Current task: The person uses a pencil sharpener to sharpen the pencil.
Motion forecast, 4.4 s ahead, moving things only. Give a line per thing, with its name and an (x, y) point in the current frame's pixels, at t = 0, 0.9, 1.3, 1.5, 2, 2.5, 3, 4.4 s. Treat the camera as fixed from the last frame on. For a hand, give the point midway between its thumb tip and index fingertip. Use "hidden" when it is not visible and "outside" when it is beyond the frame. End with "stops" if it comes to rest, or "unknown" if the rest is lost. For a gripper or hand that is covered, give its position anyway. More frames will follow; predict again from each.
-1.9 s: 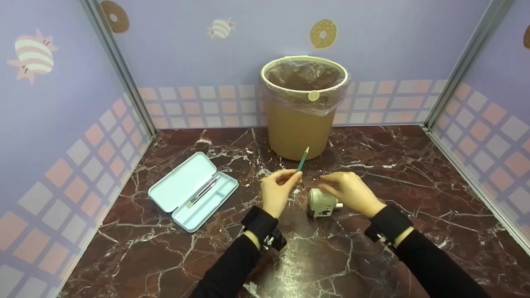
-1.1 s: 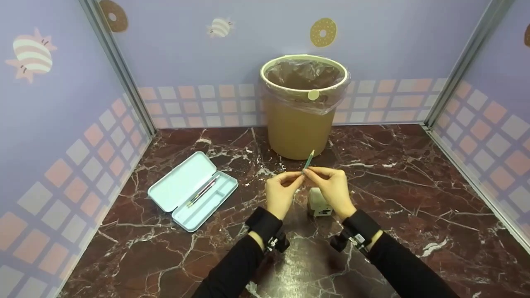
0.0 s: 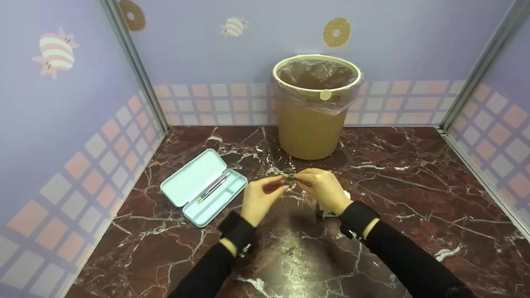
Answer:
green pencil: (289, 177) (241, 185) (228, 187) (219, 188) (207, 195) (208, 195) (206, 197) (210, 194)
left hand: (282, 179) (196, 212) (195, 218) stops
right hand: (291, 176) (251, 178) (237, 180) (230, 182) (217, 183) (218, 184) (214, 184) (227, 184)

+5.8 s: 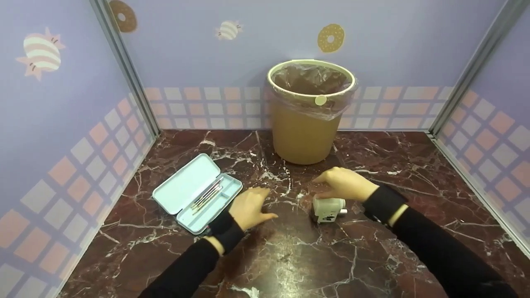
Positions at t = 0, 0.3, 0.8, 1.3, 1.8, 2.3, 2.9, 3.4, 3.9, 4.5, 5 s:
cream hand-crank pencil sharpener: (328, 209) (327, 207) (326, 207) (324, 203) (316, 196) (313, 193) (311, 202) (311, 210) (311, 212) (309, 202) (309, 196)
left hand: (270, 199) (284, 201) (291, 203) (297, 203) (308, 199) (306, 199) (304, 207) (306, 216) (306, 213) (311, 204) (306, 200)
right hand: (312, 188) (322, 196) (321, 200) (321, 198) (316, 191) (312, 191) (312, 191) (307, 204) (306, 207) (307, 196) (309, 194)

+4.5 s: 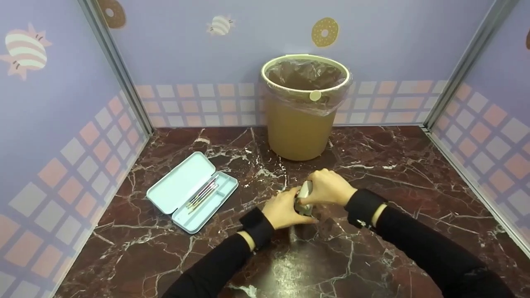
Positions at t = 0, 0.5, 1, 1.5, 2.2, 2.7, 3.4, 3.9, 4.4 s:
cream hand-crank pencil sharpener: (305, 199) (305, 192) (302, 195) (299, 207) stops
clear plastic shavings drawer: hidden hidden hidden hidden (312, 212) (312, 213) (312, 213) (316, 213) (328, 213)
left hand: (307, 200) (302, 196) (298, 195) (296, 204) stops
right hand: (303, 193) (305, 190) (300, 193) (301, 207) (300, 209) (302, 209) (304, 210) (317, 210) (331, 211)

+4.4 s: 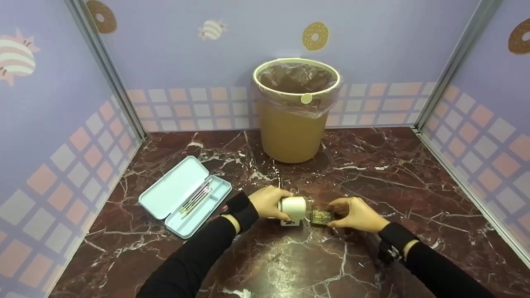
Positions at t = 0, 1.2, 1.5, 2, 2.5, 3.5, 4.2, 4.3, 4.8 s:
clear plastic shavings drawer: (321, 215) (337, 85) (329, 74) (314, 74) (305, 75) (302, 79) (316, 71) (320, 71) (330, 76)
right hand: (324, 212) (339, 85) (332, 75) (318, 77) (307, 68) (301, 73) (321, 67) (322, 69) (326, 75)

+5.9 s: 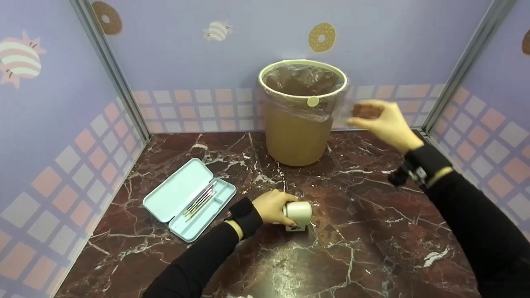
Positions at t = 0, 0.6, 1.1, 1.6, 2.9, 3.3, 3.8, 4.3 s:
clear plastic shavings drawer: (348, 114) (340, 199) (326, 219) (318, 219) (312, 220) (311, 220) (312, 219) hidden
right hand: (347, 112) (339, 193) (326, 215) (319, 215) (303, 216) (299, 217) (298, 215) unknown

